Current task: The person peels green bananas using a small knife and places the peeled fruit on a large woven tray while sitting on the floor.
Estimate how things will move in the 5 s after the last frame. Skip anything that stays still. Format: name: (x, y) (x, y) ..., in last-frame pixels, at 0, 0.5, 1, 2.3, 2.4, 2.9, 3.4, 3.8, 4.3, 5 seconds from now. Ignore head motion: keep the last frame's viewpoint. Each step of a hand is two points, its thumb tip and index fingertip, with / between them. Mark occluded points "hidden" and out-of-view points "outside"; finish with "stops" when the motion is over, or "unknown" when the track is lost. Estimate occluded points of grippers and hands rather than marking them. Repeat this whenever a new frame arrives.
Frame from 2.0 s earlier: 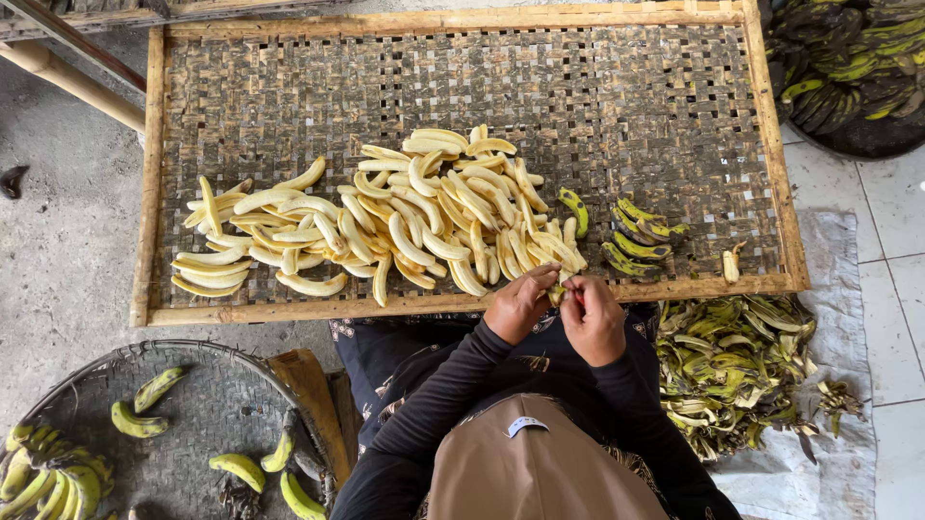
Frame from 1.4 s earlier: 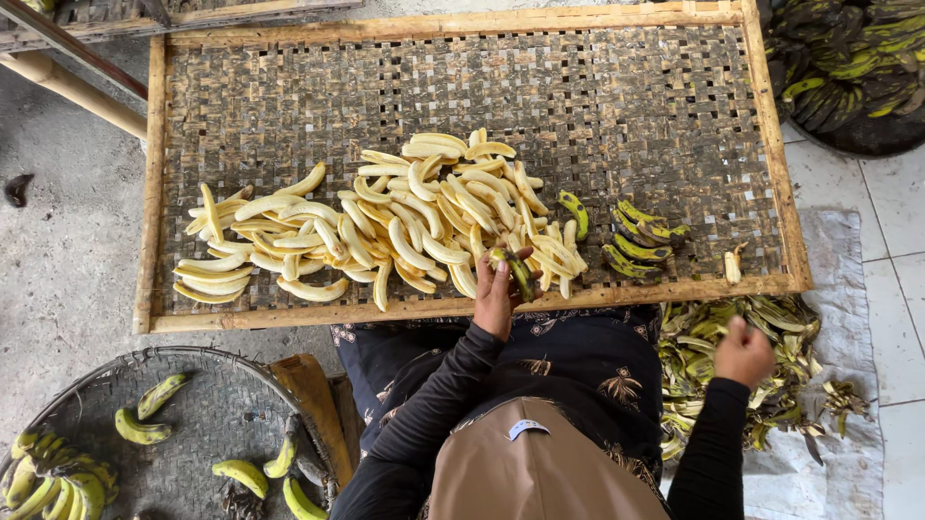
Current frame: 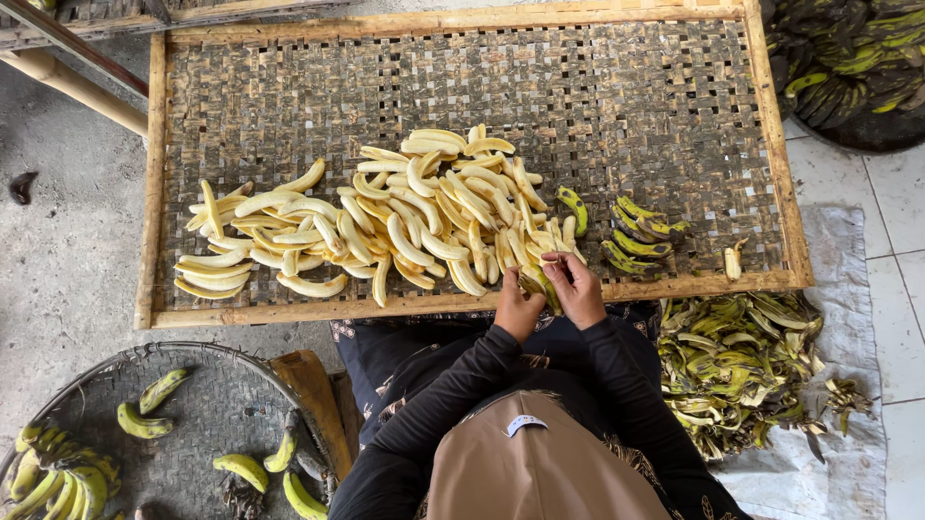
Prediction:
small red-handled knife: hidden hidden hidden (556, 272) (548, 268) (556, 272) (564, 276) (574, 277) (581, 292) (550, 299)
small banana: (539, 282) (533, 275) (534, 278) (526, 280) (531, 275) (537, 285) (517, 267) (526, 273) (531, 290) (512, 273)
left hand: (541, 293)/(529, 268) (532, 279)/(526, 260) (525, 269)/(525, 271) (500, 265)/(524, 267) (500, 268)/(522, 269) (528, 276)/(520, 270) (535, 272)/(528, 254) (533, 273)/(527, 251) (527, 275)/(539, 257) (496, 249)/(509, 241)
right hand: (546, 265)/(547, 256) (546, 277)/(550, 266) (547, 280)/(553, 282) (537, 286)/(540, 278) (527, 291)/(532, 276) (530, 298)/(537, 286) (545, 281)/(551, 280) (554, 278)/(565, 272) (555, 285)/(576, 278) (725, 331)/(724, 322)

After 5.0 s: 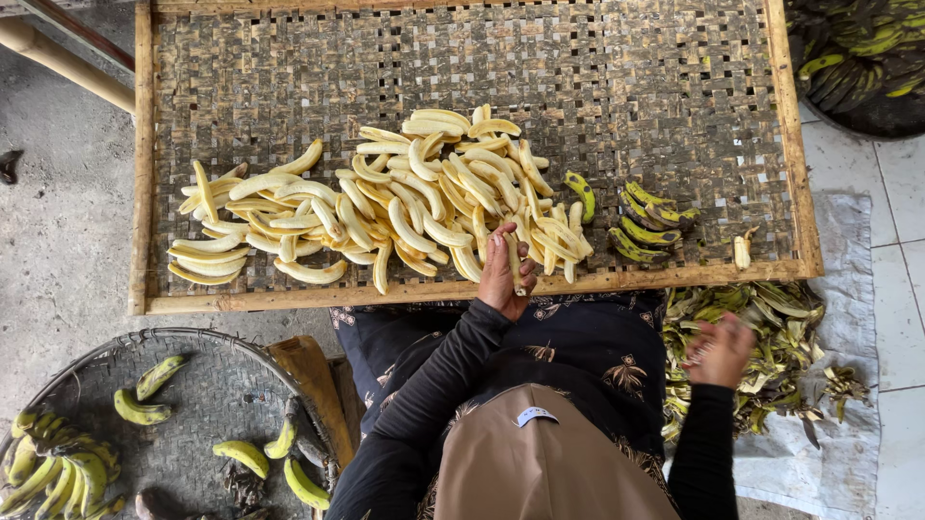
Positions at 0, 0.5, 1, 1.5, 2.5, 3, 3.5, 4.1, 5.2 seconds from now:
small red-handled knife: (553, 288) (527, 293) (534, 296) (532, 289) hidden hidden hidden hidden hidden
small banana: (515, 261) (510, 265) (517, 267) (503, 262) (543, 295) (539, 266) (584, 218) stops
small dark-spotted banana: (672, 215) (672, 215) (672, 215) (672, 215) (672, 215) (672, 215) (651, 212) (542, 243) (545, 254)
left hand: (498, 236)/(512, 229) (491, 232)/(507, 232) (499, 233)/(514, 236) (490, 234)/(503, 231) (538, 255)/(548, 263) (522, 244)/(542, 239) (510, 213)/(521, 207) (551, 250)/(548, 246) (544, 258)/(540, 236)
right hand: (727, 322)/(726, 312) (539, 307)/(535, 277) (543, 303)/(539, 275) (545, 304)/(540, 278) (564, 284)/(562, 265) (611, 248)/(614, 223) (644, 220)/(655, 199) (559, 295)/(566, 270) (560, 248)/(566, 239)

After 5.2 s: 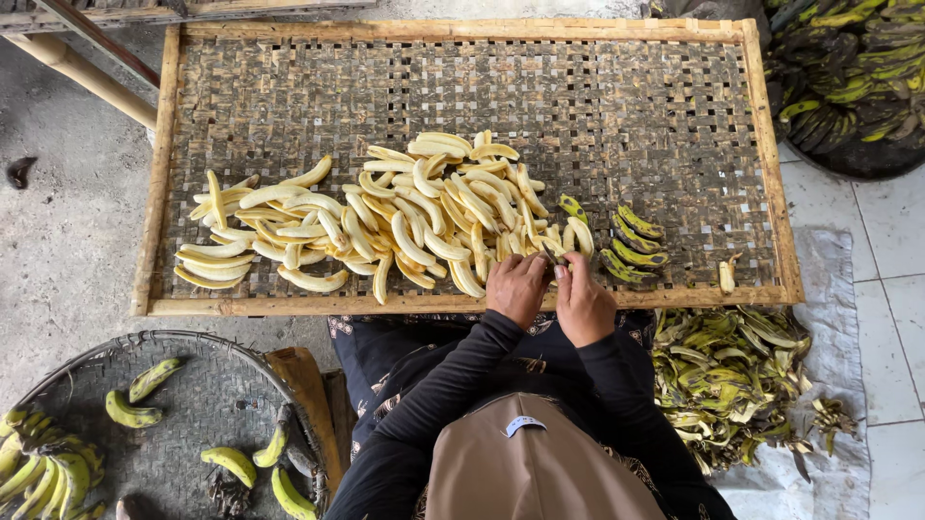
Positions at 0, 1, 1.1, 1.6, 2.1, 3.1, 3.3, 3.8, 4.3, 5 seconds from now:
small red-handled knife: hidden hidden hidden hidden (582, 269) hidden hidden hidden (563, 275) (564, 250)
small dark-spotted banana: (549, 270) (519, 263) (531, 269) (544, 268) (543, 277) (540, 310) (533, 300) (557, 306) (543, 298) (529, 279)
left hand: (547, 277)/(543, 255) (514, 254)/(529, 240) (522, 259)/(537, 241) (536, 272)/(537, 249) (528, 263)/(538, 255) (548, 278)/(564, 275) (533, 268)/(546, 259) (549, 278)/(558, 267) (535, 275)/(543, 265) (527, 252)/(528, 241)
right hand: (562, 267)/(569, 260) (756, 326)/(770, 326) (685, 298)/(687, 292) (553, 271)/(553, 267) (559, 276)/(556, 273) (664, 264)/(661, 261) (788, 326)/(796, 323) (564, 297)/(572, 283) (553, 278)/(558, 270) (544, 259)/(539, 257)

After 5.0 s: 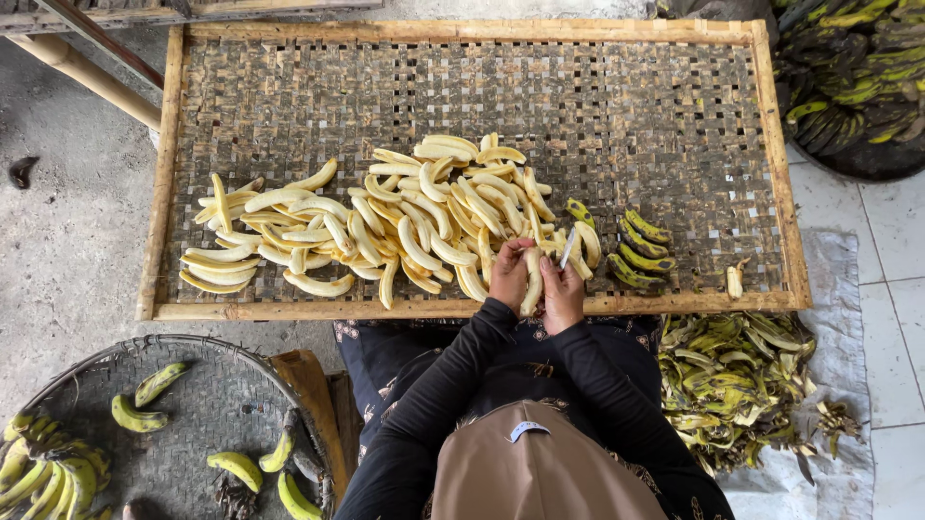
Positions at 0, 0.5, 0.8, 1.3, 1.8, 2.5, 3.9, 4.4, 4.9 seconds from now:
small red-handled knife: (567, 251) (590, 251) hidden hidden hidden hidden hidden (628, 201) hidden
small dark-spotted banana: (532, 282) (526, 260) (515, 273) (532, 245) (529, 241) (525, 242) (536, 243) hidden hidden
small curved banana: (647, 228) (647, 228) (647, 228) (647, 228) (647, 228) (647, 228) (647, 228) (633, 219) (564, 254)
left hand: (529, 253)/(530, 242) (529, 250)/(529, 236) (505, 240)/(514, 240) (509, 213)/(525, 208) (508, 214)/(522, 211) (501, 210)/(515, 208) (516, 219)/(535, 212) (496, 231)/(510, 229) (549, 233)/(558, 241)
right hand: (546, 261)/(541, 258) (565, 251)/(569, 260) (746, 312)/(754, 317) (594, 296)/(586, 263) (547, 284)/(547, 253) (548, 273)/(547, 246) (598, 230)/(590, 205) (618, 225)/(644, 212) (561, 267)/(564, 249)

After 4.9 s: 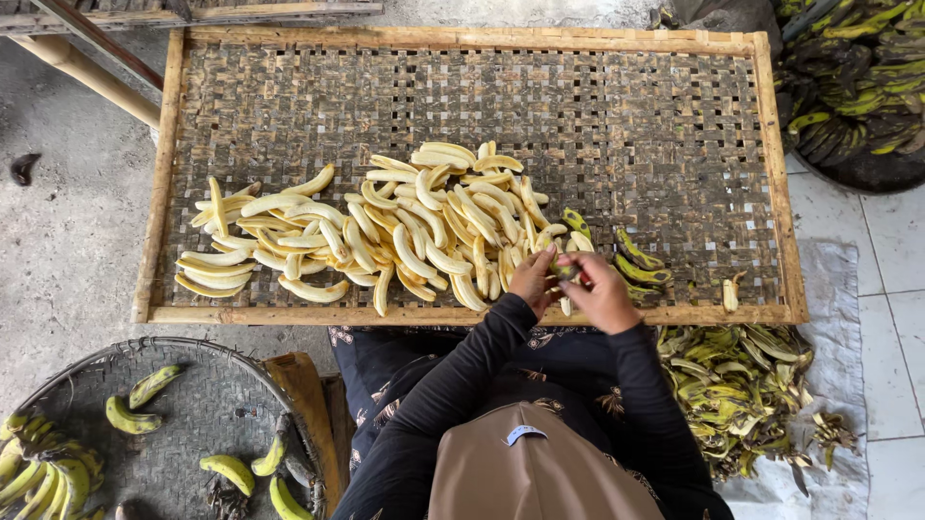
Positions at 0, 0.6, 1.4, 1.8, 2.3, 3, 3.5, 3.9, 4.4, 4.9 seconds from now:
small red-handled knife: hidden hidden hidden (798, 350) (578, 278) (585, 253) (568, 264) (554, 273) (549, 282) (543, 292)
small curved banana: (564, 269) (528, 262) (550, 292) (556, 269) (562, 265) (545, 277) (541, 258) (534, 277) (537, 281) (528, 256)
left hand: (551, 243)/(560, 251) (537, 255)/(524, 254) (557, 282)/(567, 276) (558, 270)/(564, 270) (556, 273)/(554, 270) (538, 266)/(538, 254) (535, 258)/(534, 255) (530, 260)/(519, 257) (527, 258)/(542, 249) (513, 231)/(527, 230)
right hand: (562, 279)/(565, 261) (564, 279)/(569, 261) (660, 255)/(659, 249) (804, 362)/(827, 367) (567, 272)/(576, 264) (563, 262)/(562, 254) (546, 268)/(553, 250) (542, 276)/(547, 269) (684, 297)/(688, 291) (643, 317)/(640, 293)

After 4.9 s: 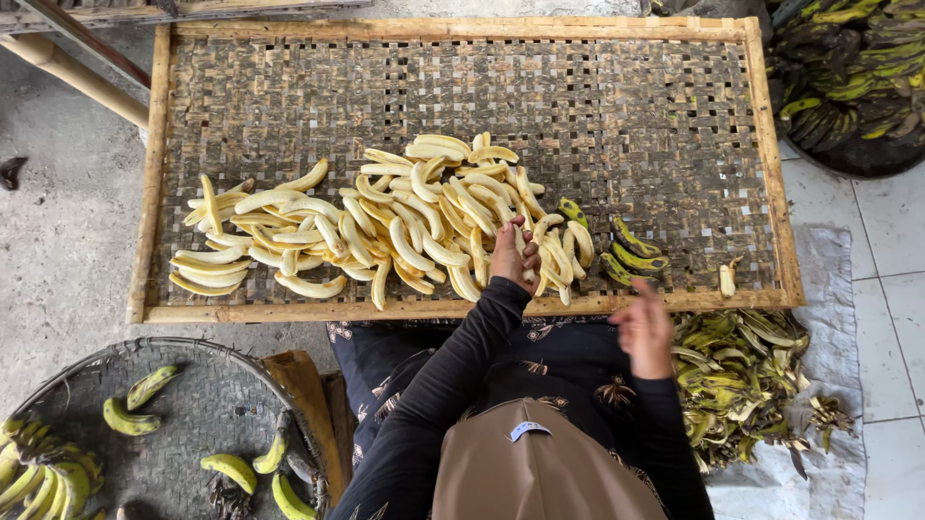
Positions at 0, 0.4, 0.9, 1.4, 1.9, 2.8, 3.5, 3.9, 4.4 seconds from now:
small red-handled knife: (538, 282) (533, 291) (534, 287) hidden hidden (584, 194) (619, 214) (587, 227) (543, 245)
small curved banana: (522, 246) (525, 254) (525, 249) (537, 264) (542, 270) (543, 260) hidden hidden hidden
small bright green banana: (574, 211) (574, 211) (574, 211) (574, 211) (574, 211) (572, 212) (576, 207) (539, 247) (537, 245)
left hand: (506, 222)/(519, 220) (506, 225)/(522, 224) (509, 228)/(523, 229) (520, 234)/(536, 237) (531, 240)/(543, 242) (524, 236)/(533, 229) (545, 243)/(553, 243) (549, 259)/(535, 241) (544, 260)/(530, 241)
right hand: (638, 302)/(634, 278) (544, 300)/(541, 271) (546, 299)/(540, 272) (552, 290)/(547, 265) (556, 274)/(553, 252) (575, 217)/(590, 196) (591, 216)/(608, 210) (570, 260)/(568, 235) (551, 253)/(555, 229)

